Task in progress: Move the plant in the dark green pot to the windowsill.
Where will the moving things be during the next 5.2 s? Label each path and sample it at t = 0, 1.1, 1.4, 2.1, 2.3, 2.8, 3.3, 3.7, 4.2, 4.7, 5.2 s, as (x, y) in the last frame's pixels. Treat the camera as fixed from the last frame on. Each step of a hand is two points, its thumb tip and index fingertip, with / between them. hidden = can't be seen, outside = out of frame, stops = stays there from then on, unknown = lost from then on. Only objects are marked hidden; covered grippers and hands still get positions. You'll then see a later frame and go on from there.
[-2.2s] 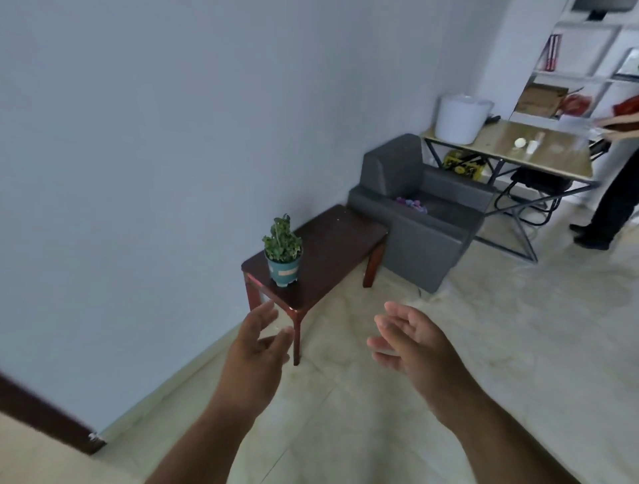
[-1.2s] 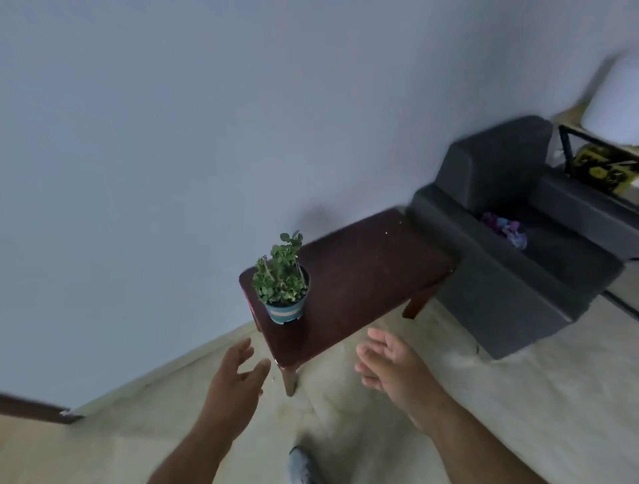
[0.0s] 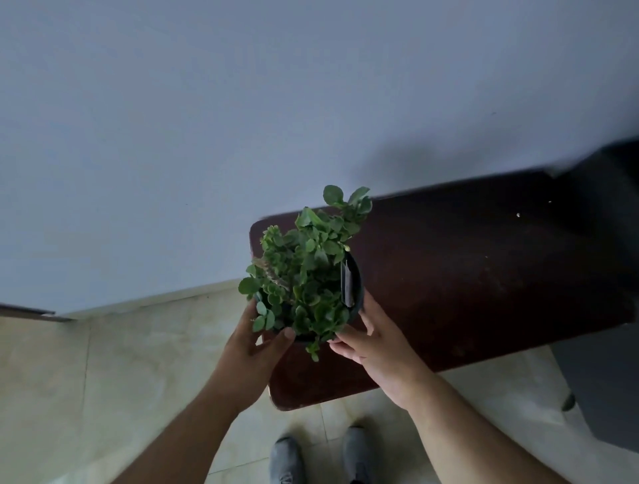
leafy plant in dark green pot: (307, 285) hidden hidden hidden hidden hidden hidden hidden outside outside outside

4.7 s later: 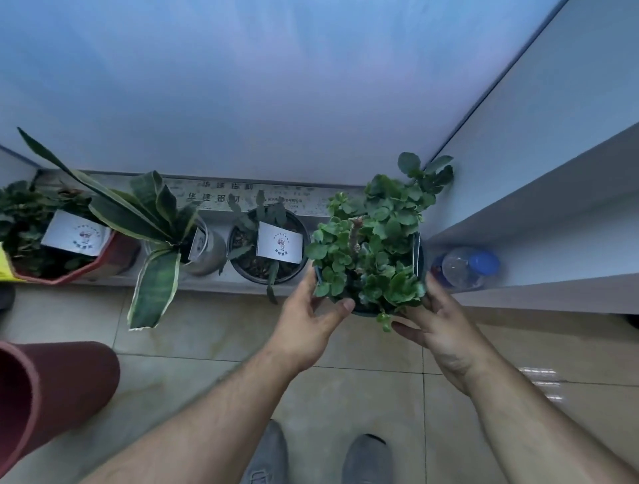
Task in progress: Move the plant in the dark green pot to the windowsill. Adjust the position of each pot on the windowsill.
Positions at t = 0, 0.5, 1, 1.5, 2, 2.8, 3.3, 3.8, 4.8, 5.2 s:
leafy plant in dark green pot: (368, 259) (370, 248) (375, 244) stops
succulent in red octagonal pot: (60, 237) (60, 237) (60, 237) (60, 237) (60, 237) (60, 237) (63, 239) (60, 240) (49, 242) (44, 243)
left hand: (357, 300)/(325, 257) (353, 285)/(323, 247) (244, 423)/(226, 391) outside outside outside (24, 266)/(19, 258) (11, 263)/(17, 254) (6, 260)/(18, 250) outside
right hand: (394, 299)/(398, 258) (388, 286)/(393, 258) (381, 390)/(376, 369) (111, 345)/(165, 303) outside (53, 232)/(62, 226) (106, 243)/(99, 236) (83, 262)/(97, 253) (81, 269)/(87, 267) (71, 254)/(75, 255)

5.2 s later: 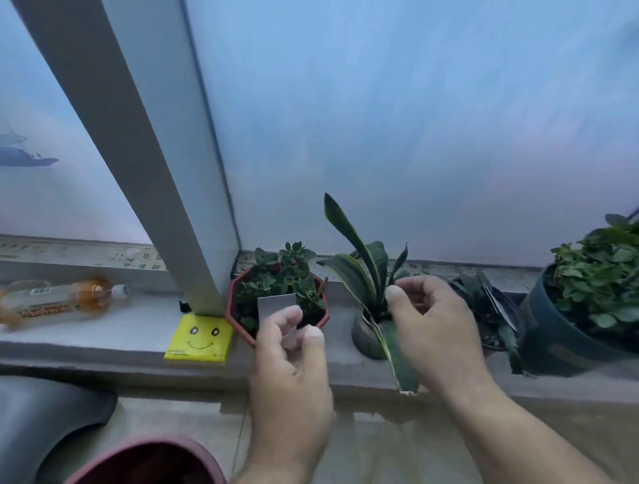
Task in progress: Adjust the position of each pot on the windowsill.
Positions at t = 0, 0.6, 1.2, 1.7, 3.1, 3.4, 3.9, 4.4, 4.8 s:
left hand: (312, 325)/(306, 307) (354, 312)/(347, 307) (329, 313)/(352, 315) (376, 360)/(379, 368) (378, 349)/(366, 310) (372, 353)/(360, 306) (371, 346)/(347, 312) (511, 351)/(483, 314) (487, 353)/(464, 316)
right hand: (390, 285)/(389, 288) (427, 287)/(414, 303) (434, 288)/(416, 326) (424, 287)/(404, 319) (419, 286)/(401, 317) (415, 284)/(403, 326) (418, 280)/(404, 313) outside/(628, 351) (616, 337)/(572, 359)

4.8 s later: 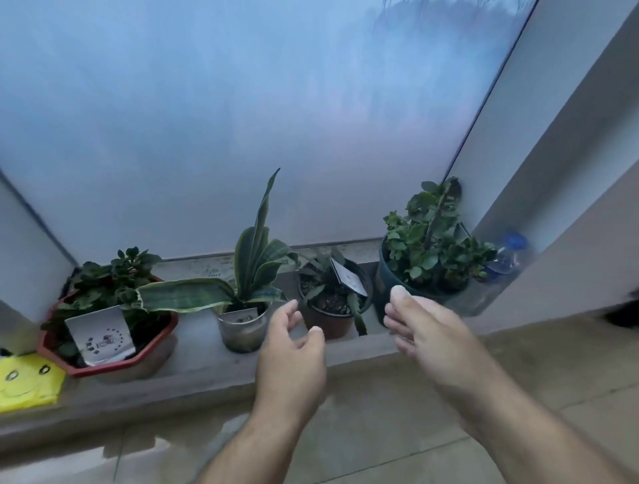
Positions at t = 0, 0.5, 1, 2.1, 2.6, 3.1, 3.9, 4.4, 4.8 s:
left hand: (315, 323)/(298, 292) (321, 324)/(308, 293) (340, 303)/(307, 285) (347, 317)/(358, 304) (346, 307)/(328, 313) (328, 316)/(324, 317) (323, 313)/(328, 318) (330, 319)/(331, 325) (405, 294)/(395, 289)
right hand: (391, 285)/(374, 311) (385, 280)/(376, 299) (378, 283)/(375, 298) (368, 304)/(362, 304) (369, 301)/(365, 307) (368, 304)/(364, 308) (363, 305)/(368, 307) (384, 303)/(385, 309) (480, 288)/(478, 296)

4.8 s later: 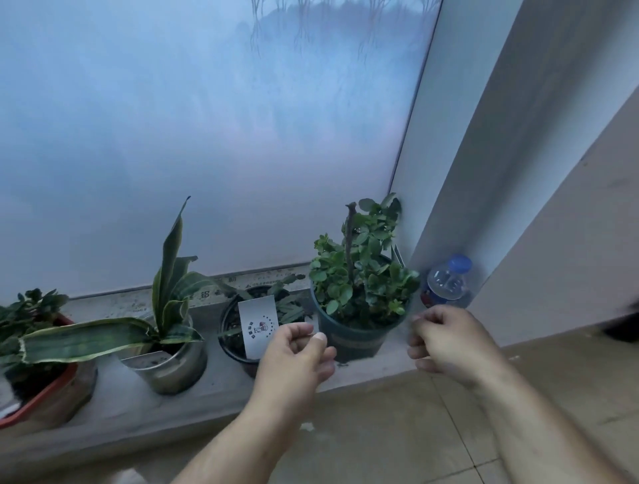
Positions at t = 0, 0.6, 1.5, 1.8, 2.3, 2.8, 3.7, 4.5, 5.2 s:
leafy plant in dark green pot: (359, 294) (362, 294) (358, 300) (354, 299) (352, 295) (354, 296) (344, 298) stops
left hand: (322, 332)/(314, 326) (348, 317)/(319, 296) (334, 327)/(322, 310) (337, 325)/(333, 305) (339, 321)/(330, 304) (332, 319)/(332, 299) (300, 328)/(294, 298) outside outside
right hand: (413, 321)/(410, 331) (407, 303)/(400, 309) (393, 325)/(392, 333) (401, 309)/(397, 315) (398, 309)/(395, 309) (393, 313)/(394, 313) (323, 310)/(330, 321) (20, 429)/(24, 415) outside/(20, 374)

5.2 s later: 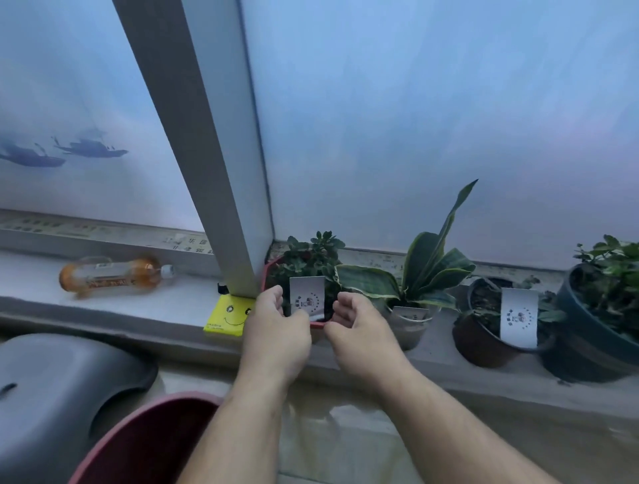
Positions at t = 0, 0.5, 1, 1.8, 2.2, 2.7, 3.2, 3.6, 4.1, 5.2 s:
left hand: (300, 312)/(300, 290) (296, 319)/(282, 292) (296, 332)/(280, 295) (299, 330)/(296, 288) (297, 326)/(307, 291) (320, 282)/(314, 256) (397, 339)/(385, 297) (417, 335)/(401, 290) (422, 342)/(406, 294) (418, 347)/(404, 295)
right hand: (325, 324)/(337, 292) (320, 315)/(333, 288) (339, 322)/(337, 302) (312, 322)/(319, 296) (309, 324)/(315, 301) (354, 332)/(355, 299) (443, 337)/(444, 299) (441, 336)/(441, 295) (440, 340)/(435, 303) (439, 344)/(434, 299)

